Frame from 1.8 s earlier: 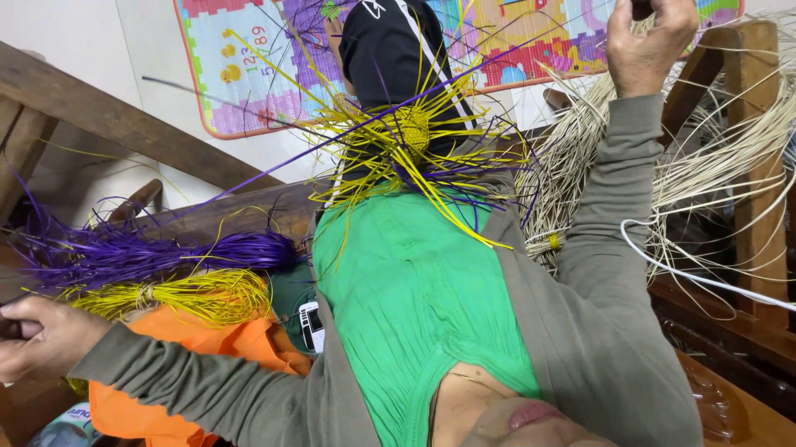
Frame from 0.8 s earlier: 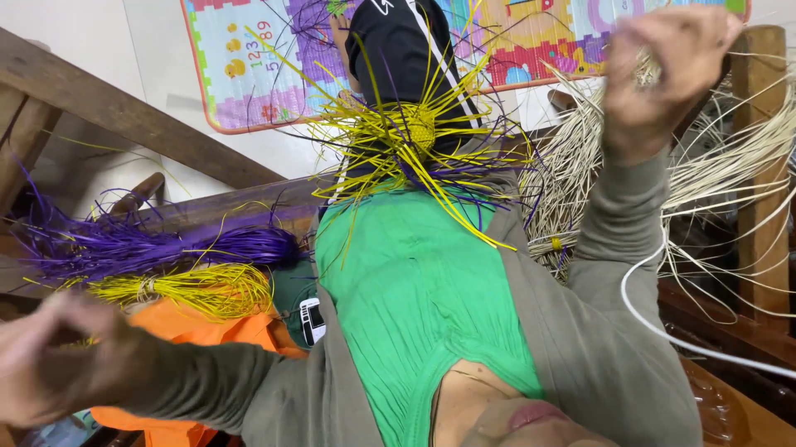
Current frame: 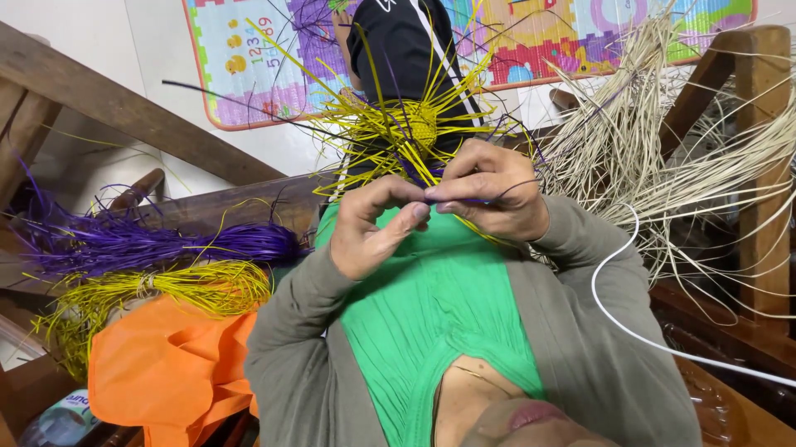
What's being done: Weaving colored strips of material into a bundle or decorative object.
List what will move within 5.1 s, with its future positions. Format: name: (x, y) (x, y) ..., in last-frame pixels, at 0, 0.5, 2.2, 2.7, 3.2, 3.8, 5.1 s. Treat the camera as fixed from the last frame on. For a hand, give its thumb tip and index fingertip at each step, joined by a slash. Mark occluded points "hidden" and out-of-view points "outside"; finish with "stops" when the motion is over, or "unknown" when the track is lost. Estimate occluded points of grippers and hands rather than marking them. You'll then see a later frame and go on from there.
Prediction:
long purple strip: (430, 199) (436, 213) (456, 123) (491, 136) (404, 177) (399, 166) (398, 140)
left hand: (421, 206)/(428, 199) (399, 207)/(400, 210) (261, 196)/(260, 195) (304, 190)/(303, 192) (375, 192)/(384, 206) (372, 188)/(375, 187) (392, 149)/(388, 149)
right hand: (435, 206)/(431, 196) (458, 220)/(457, 216) (619, 5)/(600, 20) unknown

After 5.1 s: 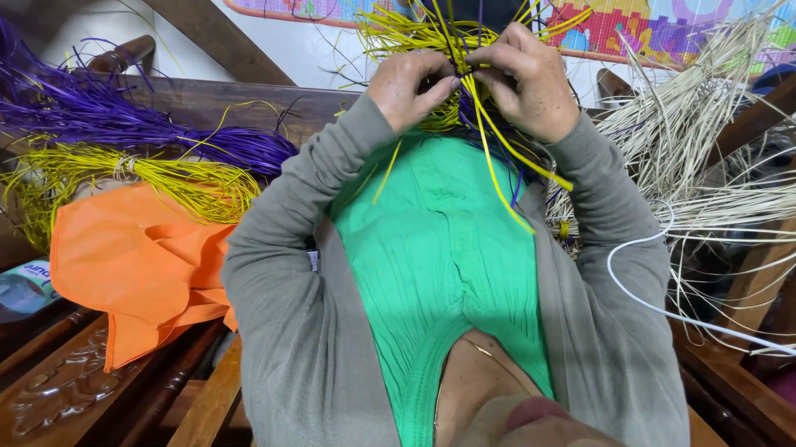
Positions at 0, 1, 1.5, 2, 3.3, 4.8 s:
long purple strip: (465, 75) (402, 88) (448, 79) (470, 66) (458, 98) (469, 95)
left hand: (454, 84)/(447, 83) (333, 118)/(324, 127) (423, 82)/(417, 72) (462, 73)/(447, 79) (457, 78)/(461, 74) (459, 77)/(463, 75)
right hand: (477, 69)/(471, 58) (484, 59)/(479, 56) (478, 66)/(474, 62) (485, 65)/(478, 57) (466, 108)/(477, 112) (488, 103)/(488, 106)

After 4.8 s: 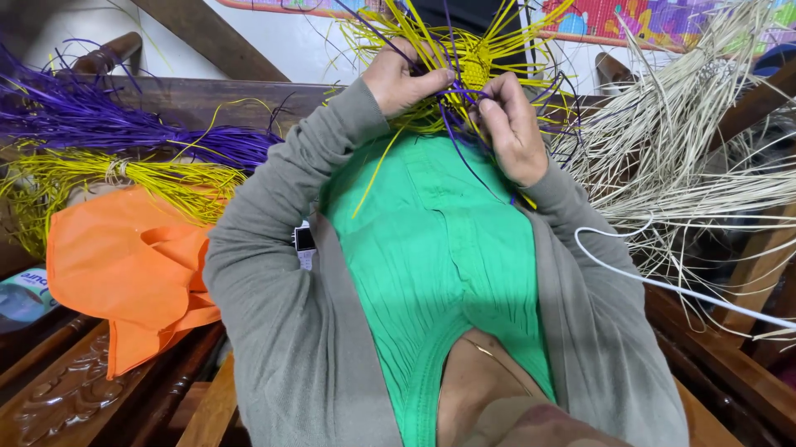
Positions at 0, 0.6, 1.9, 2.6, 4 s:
yellow and purple woven piece: (465, 66) (467, 61) (455, 57) (460, 65) (450, 57)
long purple strip: (465, 92) (481, 88) (527, 88) (531, 130) (532, 89)
left hand: (454, 74)/(458, 71) (461, 67)/(460, 65) (444, 60)/(441, 67) (456, 72)/(452, 74) (432, 56)/(420, 74)
right hand: (485, 100)/(485, 103) (502, 93)/(499, 91) (477, 116)/(474, 107) (480, 80)/(465, 104) (616, 100)/(614, 98)

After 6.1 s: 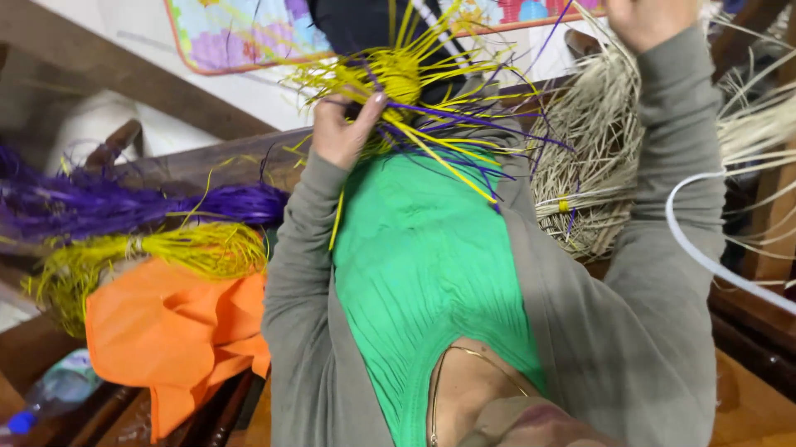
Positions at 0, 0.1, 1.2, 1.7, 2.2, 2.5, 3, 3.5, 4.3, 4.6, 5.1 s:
yellow and purple woven piece: (393, 79) (398, 83) (397, 93) (396, 91) (398, 95) (397, 95) (402, 91) (407, 86) (396, 83) stops
left hand: (381, 96)/(371, 111) (388, 97)/(379, 103) (385, 105)/(390, 106) (387, 104)/(392, 111) (388, 105)/(392, 113) (391, 108)/(391, 121) (390, 103)/(390, 118) (398, 97)/(391, 103) (395, 106)/(395, 104) (393, 103)/(392, 116) (398, 108)/(407, 104)

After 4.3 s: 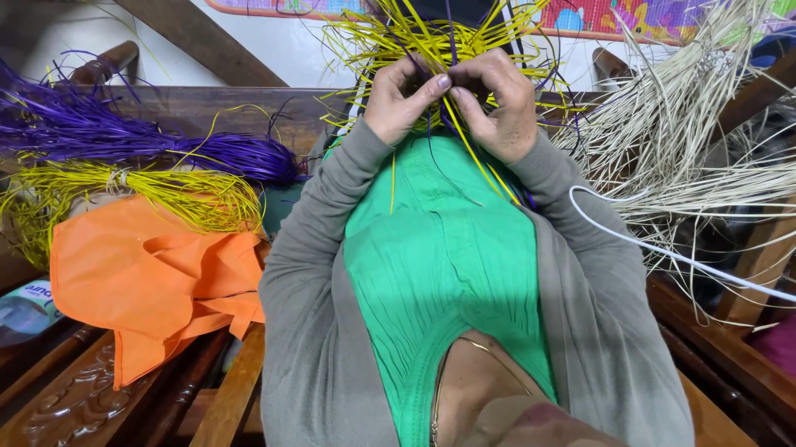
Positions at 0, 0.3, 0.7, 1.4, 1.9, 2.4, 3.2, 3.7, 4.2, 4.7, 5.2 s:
left hand: (445, 78)/(444, 76) (442, 74)/(437, 88) (450, 80)/(457, 79) (446, 70)/(446, 76) (439, 81)/(443, 78) (444, 83)/(452, 79) (454, 92)/(453, 94) (449, 92)/(439, 95) (445, 92)/(451, 90) (451, 86)/(450, 89) (436, 96)/(441, 92)
right hand: (454, 85)/(456, 74) (456, 84)/(457, 76) (465, 77)/(453, 76) (450, 102)/(462, 101) (456, 101)/(466, 105) (470, 113)/(475, 114) (464, 73)/(447, 61) (454, 80)/(445, 60) (460, 85)/(454, 82) (462, 96)/(460, 98) (454, 89)/(456, 89)

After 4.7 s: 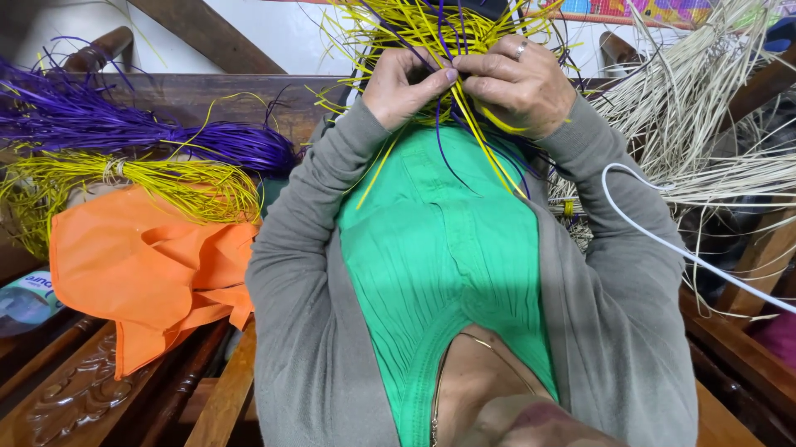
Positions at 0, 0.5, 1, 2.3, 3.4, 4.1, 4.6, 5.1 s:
yellow and purple woven piece: (460, 43) (450, 46) (440, 51) (457, 43) (451, 33) (459, 44) (444, 33) (442, 34)
left hand: (454, 73)/(454, 76) (439, 82)/(445, 79) (416, 74)/(430, 66) (444, 68)/(445, 68) (445, 72)/(439, 74) (431, 75)/(430, 75) (430, 74)/(432, 65) (430, 75)/(423, 75)
right hand: (466, 83)/(464, 85) (458, 75)/(460, 76) (453, 81)/(449, 64) (456, 75)/(450, 70) (449, 48)/(449, 50) (442, 96)/(463, 79) (436, 59)/(445, 57) (436, 57)/(444, 55)

